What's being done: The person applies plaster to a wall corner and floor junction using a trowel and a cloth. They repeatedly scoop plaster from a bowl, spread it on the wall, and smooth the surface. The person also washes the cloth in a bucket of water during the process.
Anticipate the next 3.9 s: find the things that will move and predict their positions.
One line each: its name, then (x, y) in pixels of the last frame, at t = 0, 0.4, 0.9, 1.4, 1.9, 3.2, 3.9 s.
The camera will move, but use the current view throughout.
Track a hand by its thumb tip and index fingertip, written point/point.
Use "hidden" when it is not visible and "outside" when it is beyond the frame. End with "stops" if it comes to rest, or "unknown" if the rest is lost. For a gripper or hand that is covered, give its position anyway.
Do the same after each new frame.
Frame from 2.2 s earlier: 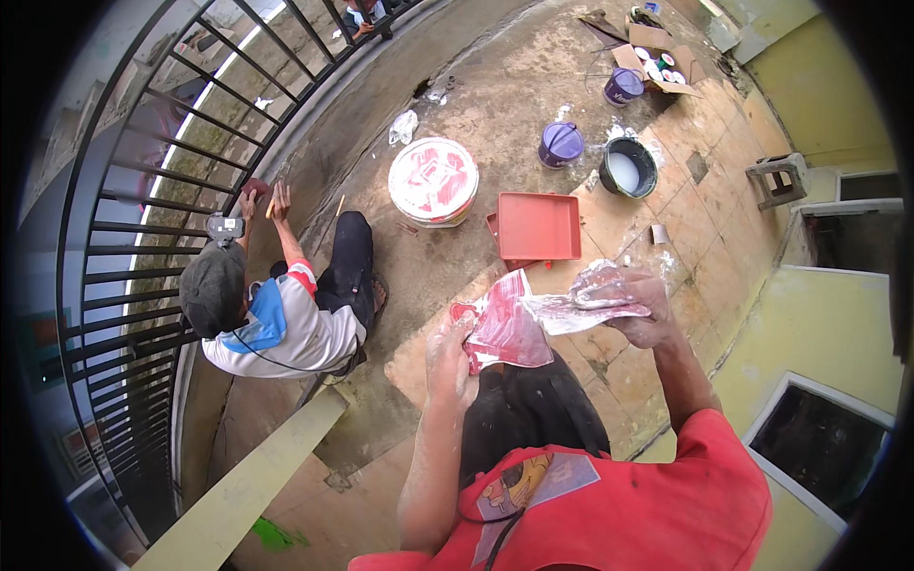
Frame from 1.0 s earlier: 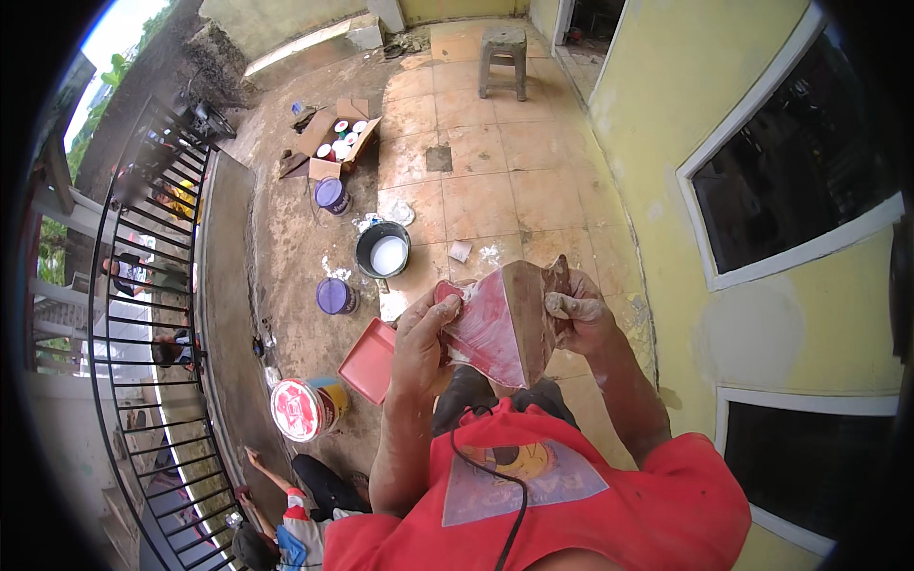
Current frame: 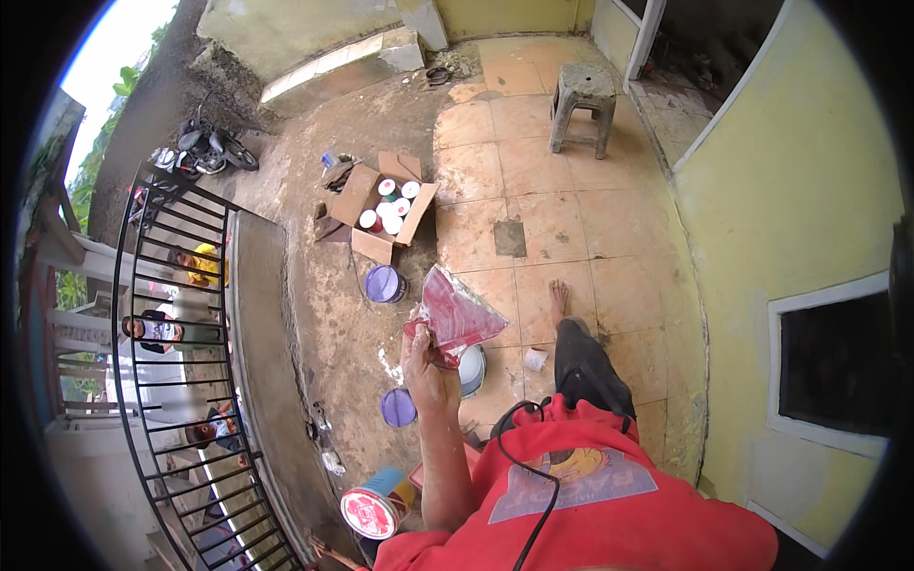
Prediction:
red plastic scraper: (453, 315) (459, 126) (433, 47) outside outside outside outside
red plastic scraper caked with white plaster: (666, 311) (654, 235) (555, 69) (490, 7) outside outside outside
left hand: (421, 333)/(421, 313) (434, 136)/(434, 127) (416, 51)/(416, 49) outside outside outside outside
right hand: (647, 459)/(645, 460) (660, 231)/(661, 235) (563, 69)/(565, 69) (499, 3)/(496, 5) outside outside outside

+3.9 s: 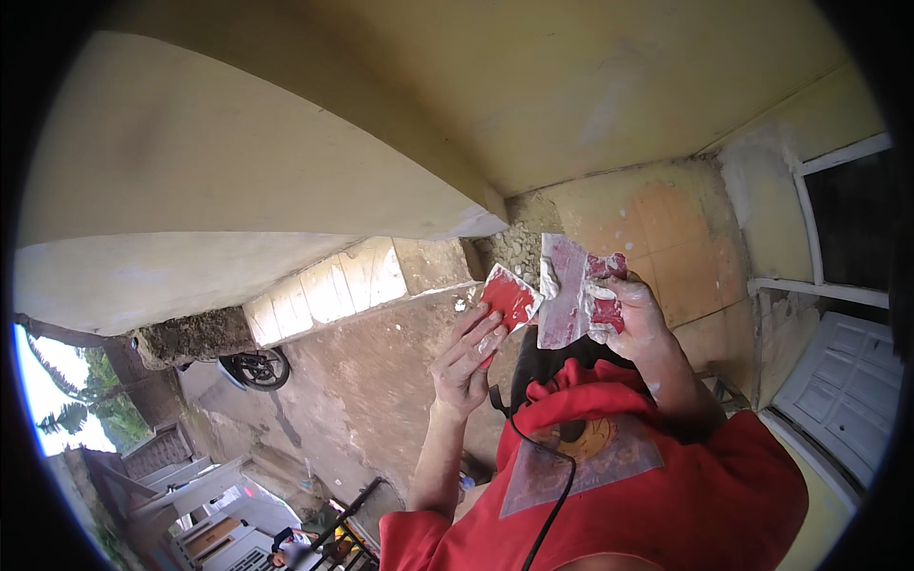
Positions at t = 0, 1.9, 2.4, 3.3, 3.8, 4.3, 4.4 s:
red plastic scraper: (507, 301) (470, 300) (477, 303) (482, 312) (486, 306) (478, 309) (477, 311)
red plastic scraper caked with white plaster: (576, 291) (509, 210) (515, 204) (495, 201) (511, 206) (496, 201) (492, 211)
left hand: (494, 351)/(507, 330) (476, 309)/(460, 308) (479, 308)/(462, 308) (486, 318)/(469, 316) (495, 317)/(477, 314) (483, 325)/(469, 319) (482, 325)/(468, 320)
right hand: (603, 277)/(590, 277) (513, 214)/(509, 207) (514, 208)/(512, 212) (494, 210)/(494, 214) (508, 202)/(511, 209) (498, 212)/(498, 203) (494, 223)/(494, 212)

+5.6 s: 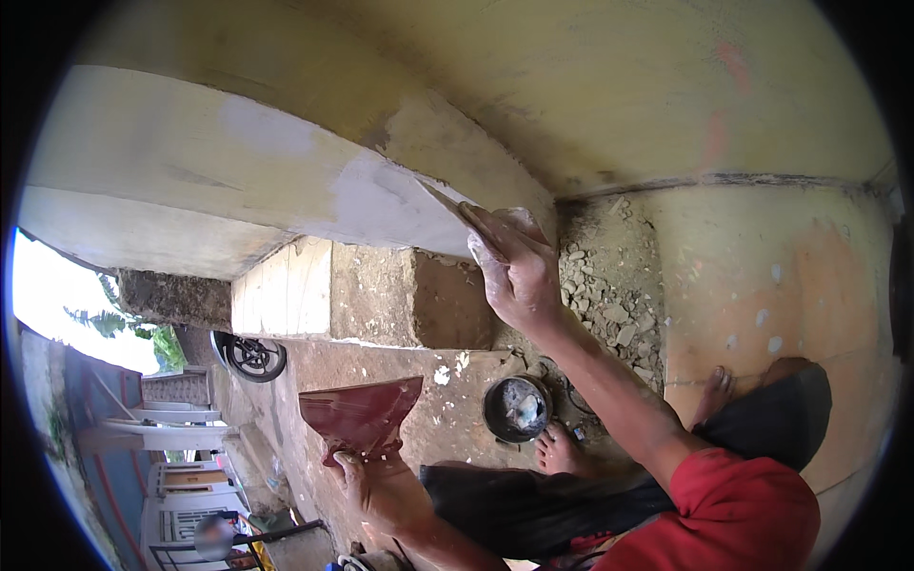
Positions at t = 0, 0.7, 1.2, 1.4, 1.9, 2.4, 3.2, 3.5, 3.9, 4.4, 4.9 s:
red plastic scraper: (361, 417) (352, 413) (352, 409) (356, 411) (347, 424) (365, 396) (366, 415) (360, 424) (356, 424) (364, 409) (366, 408)
red plastic scraper caked with white plaster: (460, 214) (425, 175) (570, 227) (564, 236) (538, 232) (566, 273) (540, 210) (553, 219) (563, 252) (571, 189) (485, 147)
right hand: (483, 231)/(479, 201) (449, 223)/(444, 178) (575, 239)/(570, 232) (570, 249)/(567, 240) (542, 249)/(549, 224) (561, 290)/(560, 279) (549, 204)/(545, 203) (554, 238)/(555, 224) (558, 266)/(558, 258) (573, 197)/(567, 200) (500, 149)/(496, 159)

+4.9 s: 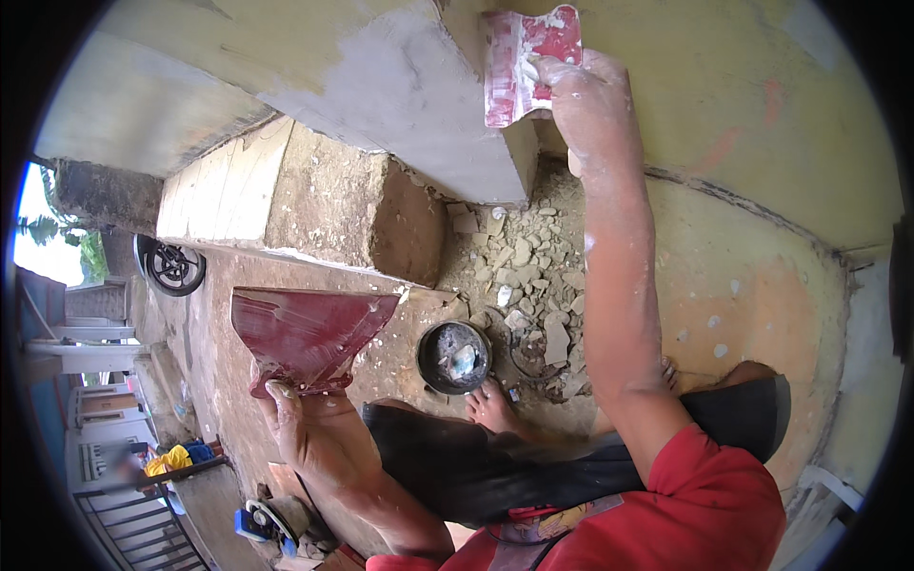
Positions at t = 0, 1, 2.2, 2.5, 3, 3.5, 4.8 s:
red plastic scraper: (307, 334) (292, 354) (447, 282) (458, 284) (489, 279) (526, 291) (548, 264)
red plastic scraper caked with white plaster: (526, 63) (493, 218) (504, 289) (576, 269) (631, 217) (582, 288) (649, 270)
left hand: (279, 393)/(261, 357) (270, 416)/(253, 376) (417, 271)/(439, 246) (408, 267)/(430, 243) (434, 264)/(453, 241) (475, 269)/(492, 257) (492, 304)/(506, 289)
right hand: (542, 70)/(531, 78) (505, 214)/(499, 207) (530, 323)/(508, 301) (573, 308)/(562, 283) (622, 292)/(634, 250) (548, 327)/(564, 287) (673, 279)/(649, 251)

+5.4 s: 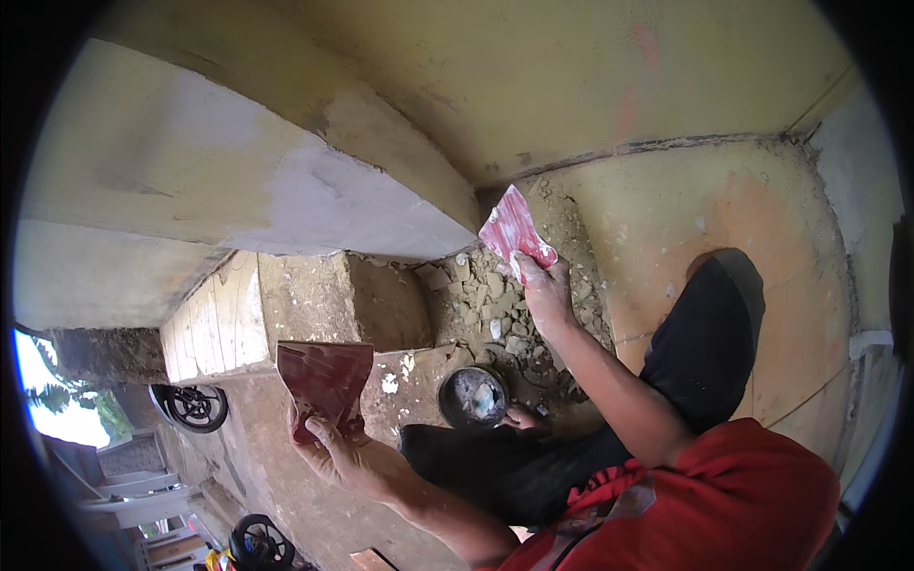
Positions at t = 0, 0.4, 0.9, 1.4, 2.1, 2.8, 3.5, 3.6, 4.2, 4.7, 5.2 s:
red plastic scraper: (324, 384) (318, 437) (334, 439) (333, 445) (338, 434) (371, 355) (458, 542) outside hidden hidden hidden
red plastic scraper caked with white plaster: (514, 231) (501, 246) (487, 243) (500, 237) (499, 240) (498, 284) (668, 312) (625, 366) outside outside outside
left hand: (312, 423)/(301, 405) (305, 485)/(286, 467) (326, 483)/(303, 465) (325, 489)/(306, 470) (328, 481)/(307, 460) (360, 377)/(351, 358) (435, 563)/(427, 541) outside unknown
right hand: (518, 255)/(514, 242) (502, 260)/(503, 238) (487, 256)/(486, 245) (508, 248)/(507, 238) (502, 252)/(502, 247) (491, 295)/(496, 290) (680, 342)/(640, 314) (672, 392)/(612, 357) outside/(603, 569) outside outside

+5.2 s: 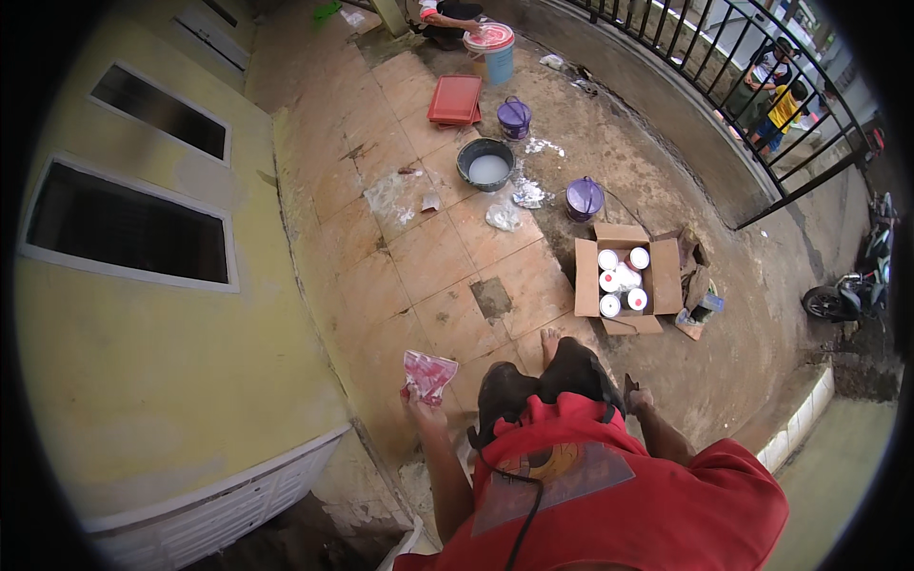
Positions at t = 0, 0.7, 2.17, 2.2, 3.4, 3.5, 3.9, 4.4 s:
red plastic scraper: (427, 375) (415, 200) (486, 186) (482, 185) (481, 193) (481, 194) (482, 188) (484, 180)
red plastic scraper caked with white plaster: (630, 390) (551, 206) hidden hidden hidden hidden hidden hidden
left hand: (413, 390)/(409, 382) (401, 201)/(403, 199) (483, 178)/(489, 190) (481, 178)/(487, 189) (495, 178)/(497, 191) (496, 182)/(494, 193) (488, 182)/(481, 180) (485, 173)/(487, 183)
right hand: (629, 392)/(630, 395) (548, 216)/(545, 215) (487, 187)/(496, 188) (485, 186)/(495, 185) (497, 179)/(499, 185) (496, 183)/(500, 188) (490, 195)/(498, 194) (483, 184)/(490, 184)

